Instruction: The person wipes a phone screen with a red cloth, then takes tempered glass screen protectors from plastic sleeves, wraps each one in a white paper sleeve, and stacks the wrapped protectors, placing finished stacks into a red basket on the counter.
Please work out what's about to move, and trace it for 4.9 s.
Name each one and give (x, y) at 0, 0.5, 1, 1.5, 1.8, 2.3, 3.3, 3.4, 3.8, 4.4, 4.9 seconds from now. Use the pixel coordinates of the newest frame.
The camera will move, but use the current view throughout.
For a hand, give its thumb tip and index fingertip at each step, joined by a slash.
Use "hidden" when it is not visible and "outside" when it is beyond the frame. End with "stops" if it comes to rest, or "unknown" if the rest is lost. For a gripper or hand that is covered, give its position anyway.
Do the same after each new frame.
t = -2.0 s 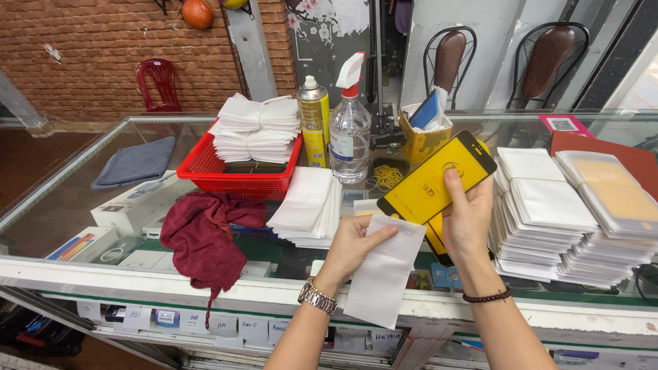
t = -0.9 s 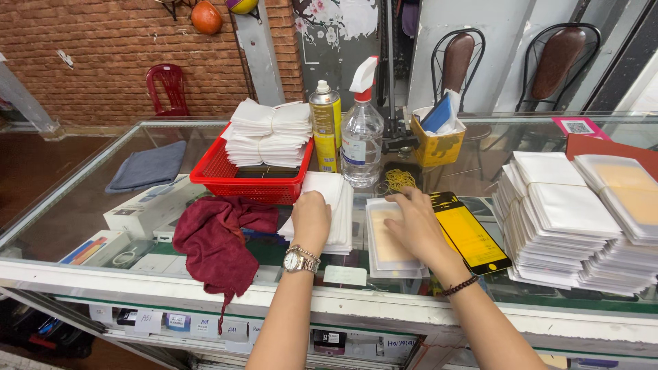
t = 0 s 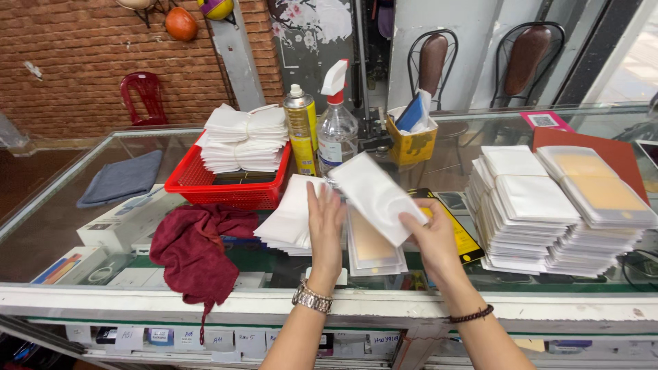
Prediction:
yellow glass screen protector: (458, 234) (430, 222) (439, 166) (417, 183) (386, 225) (368, 231) (365, 210) stops
white paper sleeve: (377, 197) (380, 250) (380, 255) (380, 269) (383, 268) (372, 234) (365, 207) stops
yellow glass screen protector: hidden hidden (432, 232) (432, 232) (432, 232) (432, 232) (417, 209) (414, 222) (462, 156) (440, 168) (436, 178)
white paper sleeve: (291, 211) (291, 211) (291, 211) (291, 211) (291, 211) (301, 197) (373, 197) (367, 214) (385, 270) stops
left hand: (337, 196)/(316, 178) (375, 214)/(380, 215) (390, 229)/(391, 226) (384, 223)/(392, 227) (378, 211)/(385, 215) (319, 213)/(305, 209) (360, 212)/(359, 189) (344, 197)/(333, 177) (392, 231)/(388, 235) stops
right hand: (401, 216)/(408, 205) (422, 232)/(446, 212) (441, 168)/(453, 144) (414, 190)/(415, 164) (399, 189)/(396, 171) (377, 215)/(378, 192) (418, 210)/(408, 204) (411, 221)/(404, 216) (461, 171)/(455, 151) (447, 180)/(441, 162) (443, 189)/(436, 174)

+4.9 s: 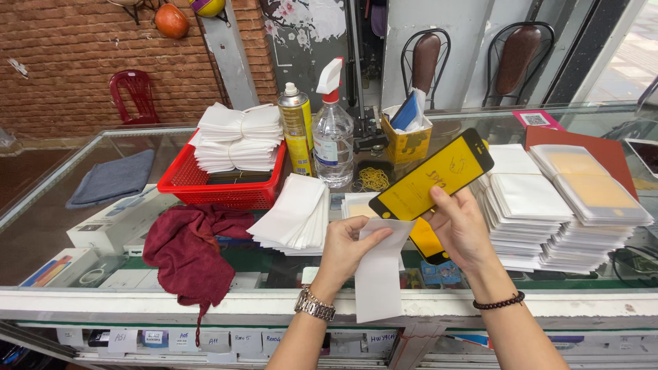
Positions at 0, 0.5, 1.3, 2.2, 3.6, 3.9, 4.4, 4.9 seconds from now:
yellow glass screen protector: (432, 177) (401, 200) (366, 227) hidden hidden hidden hidden hidden
white paper sleeve: (379, 269) (386, 273) (366, 228) hidden hidden hidden hidden hidden
yellow glass screen protector: (427, 239) (427, 239) (414, 225) (426, 229) (369, 259) (366, 225) (369, 217) (369, 217)
white paper sleeve: (288, 209) (288, 209) (296, 199) (381, 237) (368, 262) (365, 225) (370, 215) (370, 215)
yellow glass screen protector: hidden hidden hidden hidden (433, 222) (433, 222) (420, 220) (416, 209)
white paper sleeve: hidden hidden hidden (295, 210) (295, 210) (295, 210) (300, 199) (371, 207)
left hand: (388, 233)/(388, 232) (387, 228)/(391, 227) (304, 206)/(299, 212) (345, 201)/(350, 197) (348, 209)/(354, 212) (310, 197)/(298, 192) (308, 208)/(303, 211) (360, 198)/(362, 192)
right hand: (439, 188)/(431, 173) (404, 183)/(407, 157) (401, 213)/(425, 200) (411, 219)/(402, 207) (374, 237)/(375, 209) (372, 202)/(372, 193) (414, 229)/(440, 219) (414, 207)/(406, 201)

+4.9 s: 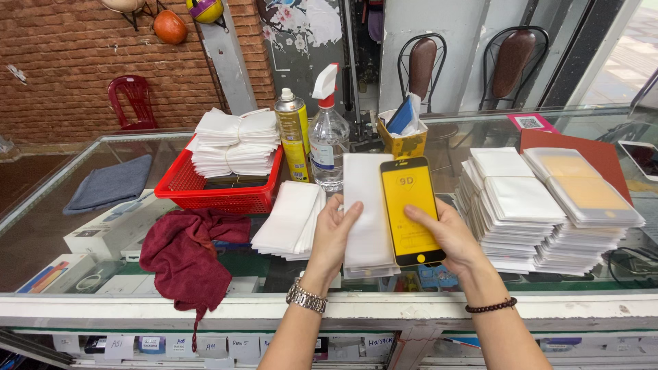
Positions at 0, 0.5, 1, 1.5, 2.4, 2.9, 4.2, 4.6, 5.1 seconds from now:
yellow glass screen protector: (412, 212) (458, 155) (430, 221) (425, 224) (408, 188) (385, 232) (353, 237) stops
white paper sleeve: (367, 210) (388, 251) (385, 213) (379, 258) (373, 283) (378, 314) (353, 238) stops
yellow glass screen protector: hidden (424, 234) (424, 234) (424, 234) (424, 234) (424, 234) (424, 234) (424, 234) (414, 220)
white paper sleeve: (286, 216) (286, 216) (286, 216) (286, 216) (286, 216) (286, 216) (286, 212) (327, 232) (372, 279)
left hand: (357, 201)/(359, 195) (383, 232)/(382, 232) (367, 244)/(380, 239) (371, 231)/(376, 236) (367, 235)/(375, 240) (369, 251)/(377, 248) (300, 233)/(293, 221) (332, 262)/(331, 247) (359, 233)/(365, 235)
right hand: (411, 210)/(403, 204) (457, 169)/(469, 134) (434, 212)/(407, 213) (433, 213)/(427, 200) (413, 191)/(420, 165) (386, 207)/(384, 181) (368, 223)/(368, 205) (338, 229)/(335, 230) (409, 224)/(437, 211)

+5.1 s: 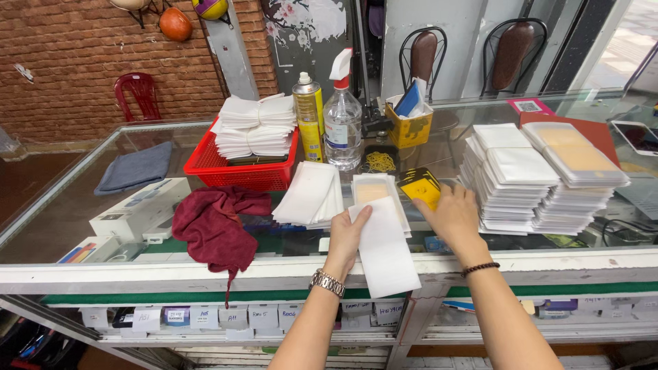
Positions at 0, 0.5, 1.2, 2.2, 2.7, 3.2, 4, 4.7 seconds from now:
yellow glass screen protector: (423, 193) (430, 179) (417, 203) (439, 172) (413, 187) (374, 250) (360, 201) (360, 199)
white paper sleeve: (385, 248) (383, 256) (356, 208) (397, 259) (384, 271) (370, 259) (360, 203) (362, 201)
white paper sleeve: (304, 192) (304, 192) (304, 192) (304, 192) (304, 192) (304, 192) (305, 184) (374, 193)
left hand: (370, 210)/(375, 213) (371, 218)/(376, 221) (315, 213)/(323, 197) (398, 245)/(398, 240) (382, 239)/(388, 242) (362, 219)/(370, 222) (317, 202)/(303, 196) (348, 200)/(354, 187)
right hand: (417, 203)/(442, 190) (434, 181)/(445, 173) (417, 207)/(403, 201) (426, 190)/(419, 181) (408, 206)/(401, 194) (377, 238)/(371, 223) (370, 207)/(367, 195) (416, 188)/(406, 181)

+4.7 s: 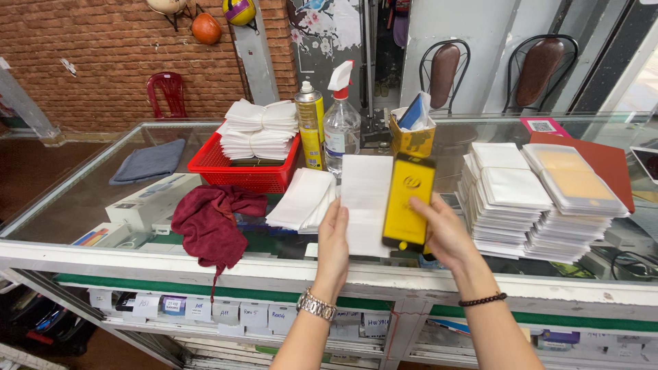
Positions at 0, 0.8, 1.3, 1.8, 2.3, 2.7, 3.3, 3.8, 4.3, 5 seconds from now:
yellow glass screen protector: (409, 202) (442, 196) (400, 251) (433, 197) (420, 205) (415, 204) (372, 242) (377, 212) (368, 211) (368, 211)
white paper sleeve: (366, 205) (370, 244) (355, 308) (373, 288) (373, 297) (368, 296) (363, 296) (377, 214) (368, 212) (368, 212)
white paper sleeve: (299, 197) (299, 197) (299, 197) (299, 197) (299, 197) (299, 197) (299, 197) (299, 197) (300, 193) (372, 250)
left hand: (345, 209)/(353, 196) (341, 221)/(346, 218) (363, 233)/(388, 251) (385, 254)/(388, 251) (380, 252)/(387, 255) (374, 251)/(381, 254) (372, 243)/(377, 236) (282, 202)/(267, 194) (282, 201)/(273, 187) (362, 220)/(362, 214)
right hand: (415, 202)/(407, 195) (443, 198)/(443, 177) (401, 248)/(391, 232) (432, 203)/(440, 183) (420, 210)/(424, 194) (415, 207)/(417, 192) (382, 206)/(382, 191) (378, 197)/(385, 176) (337, 205)/(338, 178) (405, 220)/(415, 218)

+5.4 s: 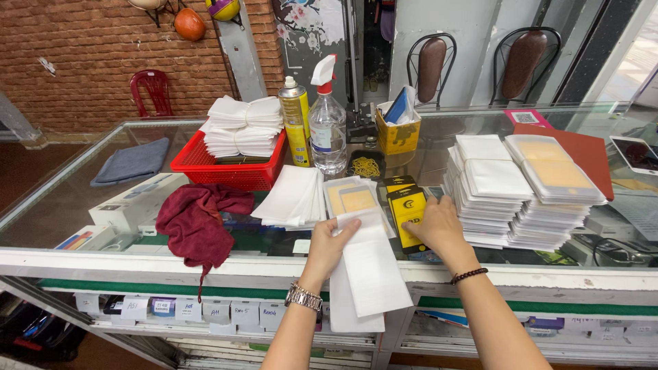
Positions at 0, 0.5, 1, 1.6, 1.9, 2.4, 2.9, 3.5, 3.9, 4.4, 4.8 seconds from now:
yellow glass screen protector: (410, 218) (411, 217) (414, 188) (401, 183) (371, 212) (341, 275) (347, 210) (343, 203) stops
white paper sleeve: (374, 263) (374, 277) (376, 278) (373, 281) (368, 297) (342, 277) (346, 211) (342, 202) stops
white paper sleeve: (343, 303) (341, 311) (341, 311) (336, 319) (327, 329) (316, 302) (329, 274) (371, 250) (362, 269) (366, 269) (360, 289)
yellow glass screen protector: hidden hidden (407, 225) (407, 225) (407, 225) (407, 225) (407, 225) (402, 215) (432, 173) (410, 187) (380, 192)
left hand: (358, 224)/(361, 224) (370, 241)/(357, 241) (372, 243)/(362, 240) (368, 237)/(373, 237) (367, 247)/(374, 251) (343, 222)/(351, 229) (319, 219)/(315, 220) (351, 227)/(352, 229) (362, 232)/(365, 232) (364, 235)/(368, 238) (358, 247)/(365, 248)
right hand: (405, 225)/(429, 205) (421, 206)/(424, 193) (423, 186)/(430, 180) (412, 194)/(413, 187) (387, 197)/(387, 174) (360, 247)/(348, 229) (347, 194)/(350, 182) (401, 233)/(423, 213) (435, 184)/(437, 168) (411, 201)/(416, 182) (391, 200)/(390, 178)

